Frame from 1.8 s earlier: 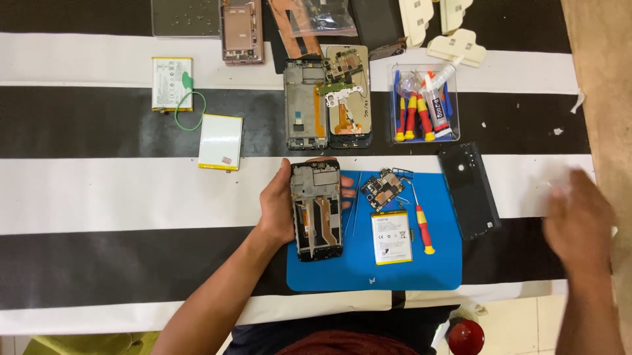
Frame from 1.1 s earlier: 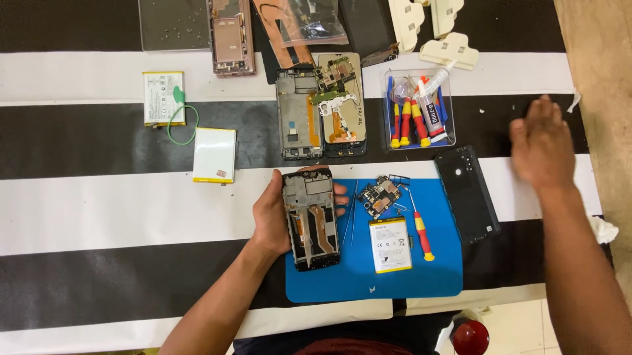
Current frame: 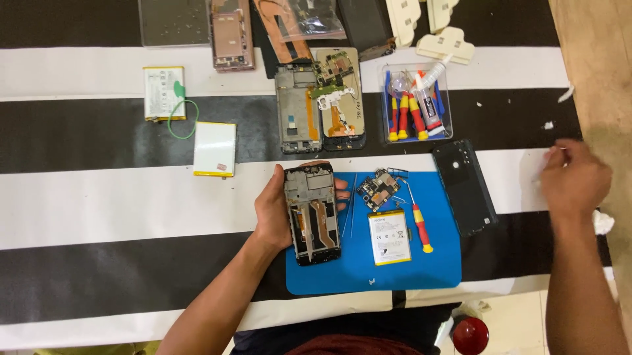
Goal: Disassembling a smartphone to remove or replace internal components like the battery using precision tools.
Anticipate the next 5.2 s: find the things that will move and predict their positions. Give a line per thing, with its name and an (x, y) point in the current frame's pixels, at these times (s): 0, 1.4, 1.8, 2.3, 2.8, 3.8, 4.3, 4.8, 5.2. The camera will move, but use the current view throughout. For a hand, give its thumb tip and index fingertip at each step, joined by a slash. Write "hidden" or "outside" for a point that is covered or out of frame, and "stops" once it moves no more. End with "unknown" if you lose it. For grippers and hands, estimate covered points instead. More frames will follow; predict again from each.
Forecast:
crumpled white tissue wad: (599, 223) (599, 223) (599, 223) (599, 223) (599, 223) (574, 212) (552, 187) (549, 188) (542, 209)
right hand: (559, 150)/(560, 142) (568, 171)/(568, 177) (545, 183)/(548, 174) (443, 172)/(447, 175) (409, 163)/(395, 165) (559, 186)/(583, 176) (527, 177)/(565, 165) (544, 177)/(546, 163) (538, 208)/(543, 189)

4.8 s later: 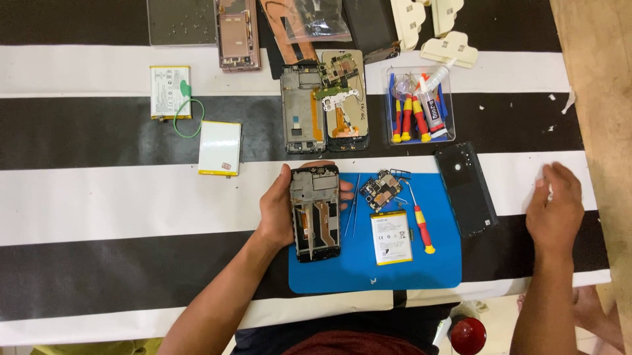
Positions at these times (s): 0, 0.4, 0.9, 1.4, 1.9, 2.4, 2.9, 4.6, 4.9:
crumpled white tissue wad: (548, 192) (541, 213) (511, 270) (489, 312) hidden hidden hidden hidden hidden
right hand: (543, 181)/(546, 167) (537, 211)/(542, 193) (537, 243)/(542, 225) (483, 302)/(500, 298) (537, 161)/(562, 133) (508, 91)/(521, 68) (560, 159)/(561, 145) unknown

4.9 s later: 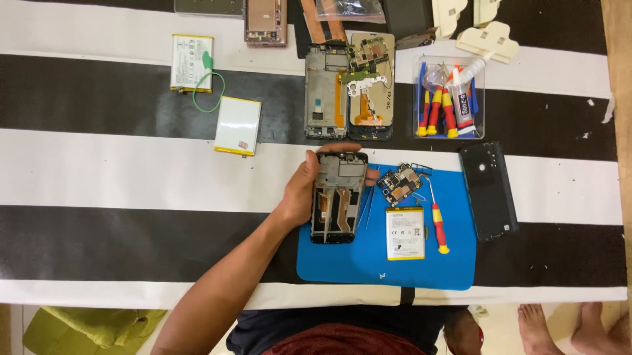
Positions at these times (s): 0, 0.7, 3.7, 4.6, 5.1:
white tissue sheet with pink print: hidden hidden (491, 345) (550, 202) (563, 176)
left hand: (306, 150)/(360, 147) (301, 145)/(362, 144) (303, 146)/(362, 144) (310, 152)/(361, 148) (319, 153)/(338, 135)
right hand: (437, 350)/(439, 346) (421, 217)/(428, 209) (590, 285)/(558, 281) (558, 194)/(580, 182) (583, 163)/(600, 163)

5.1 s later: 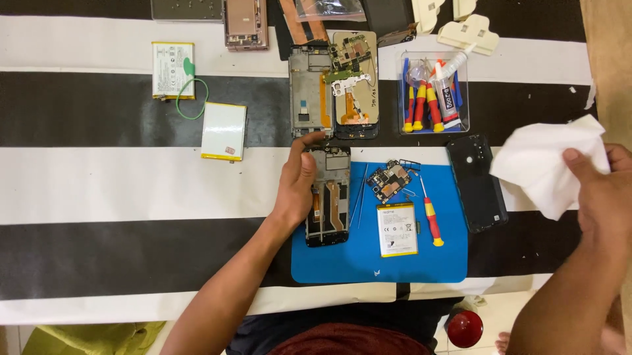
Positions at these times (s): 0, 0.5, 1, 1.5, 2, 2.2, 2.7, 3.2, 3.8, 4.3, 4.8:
white tissue sheet with pink print: (548, 165) (467, 160) (401, 189) (402, 178) (414, 182) (409, 195) (398, 217) (387, 209) (387, 164) (378, 168) (386, 167)
left hand: (305, 156)/(323, 137) (331, 159)/(315, 144) (365, 179)/(360, 167) (382, 209)/(384, 207) (377, 204)/(366, 159) (396, 206)/(372, 155) (378, 213)/(363, 221) (365, 188)/(358, 170) (365, 196)/(382, 179) (365, 199)/(382, 211) (375, 200)/(375, 165)
right hand: (567, 151)/(583, 151) (481, 152)/(495, 145) (407, 180)/(419, 178) (413, 165)/(404, 167) (428, 179)/(434, 156) (425, 203)/(437, 190) (405, 222)/(416, 225) (400, 217)/(397, 204) (378, 205)/(383, 193) (381, 205)/(387, 191) (401, 199)/(400, 195)

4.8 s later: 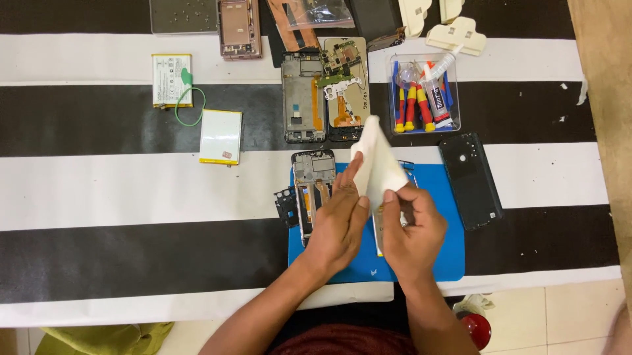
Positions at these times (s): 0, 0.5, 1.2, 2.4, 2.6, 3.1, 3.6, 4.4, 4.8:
white tissue sheet with pink print: (376, 166) (373, 163) (389, 211) (353, 179) (349, 179) (354, 198) (359, 199) (386, 207) (430, 195)
left hand: (365, 199)/(364, 164) (370, 202)/(371, 164) (360, 202)/(375, 212) (347, 197)/(361, 173) (356, 193)/(361, 166) (346, 194)/(361, 181) (336, 189)/(335, 174) (363, 208)/(368, 212) (324, 219)/(333, 211)
right hand: (392, 197)/(391, 194) (378, 199)/(377, 193) (410, 208)/(407, 183) (361, 216)/(359, 190) (359, 220)/(352, 186) (356, 211)/(365, 195) (398, 186)/(388, 183) (410, 191)/(387, 186) (422, 181)/(413, 161)

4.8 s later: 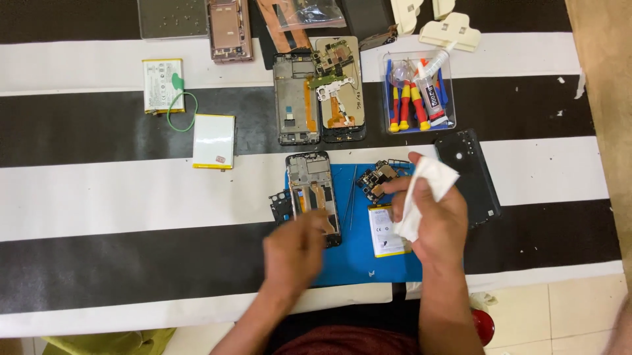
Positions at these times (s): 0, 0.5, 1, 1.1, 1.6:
opened smartphone frame: (313, 199) (311, 200) (315, 201) (316, 202) (297, 201)
white tissue sheet with pink print: (425, 195) (345, 208) (354, 215) (356, 216) (369, 210)
left hand: (318, 222)/(328, 213) (296, 205)/(284, 189) (310, 235)/(294, 211) (313, 230)/(292, 205) (267, 197)/(271, 182)
right hand: (416, 181)/(407, 161) (339, 211)/(342, 205) (346, 212)/(345, 199) (349, 211)/(348, 202) (360, 212)/(354, 196)

